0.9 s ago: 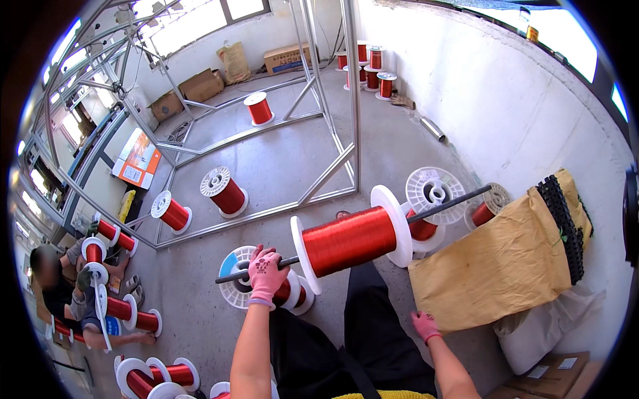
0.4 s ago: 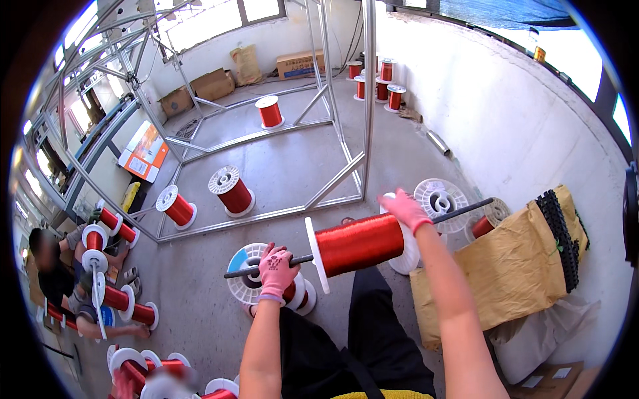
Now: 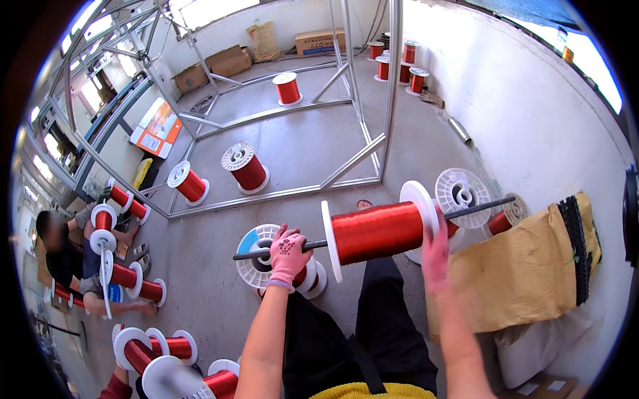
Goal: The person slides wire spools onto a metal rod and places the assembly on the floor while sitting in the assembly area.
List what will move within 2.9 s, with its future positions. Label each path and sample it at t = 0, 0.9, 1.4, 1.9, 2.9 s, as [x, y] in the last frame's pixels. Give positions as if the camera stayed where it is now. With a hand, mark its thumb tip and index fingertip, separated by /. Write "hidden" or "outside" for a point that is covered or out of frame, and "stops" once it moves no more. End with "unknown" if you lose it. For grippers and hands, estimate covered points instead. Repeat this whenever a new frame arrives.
right hand: [423, 237]/[432, 229] [439, 298]/[438, 303] [416, 181]/[427, 182] [428, 307]/[431, 300] [458, 230]/[457, 231]

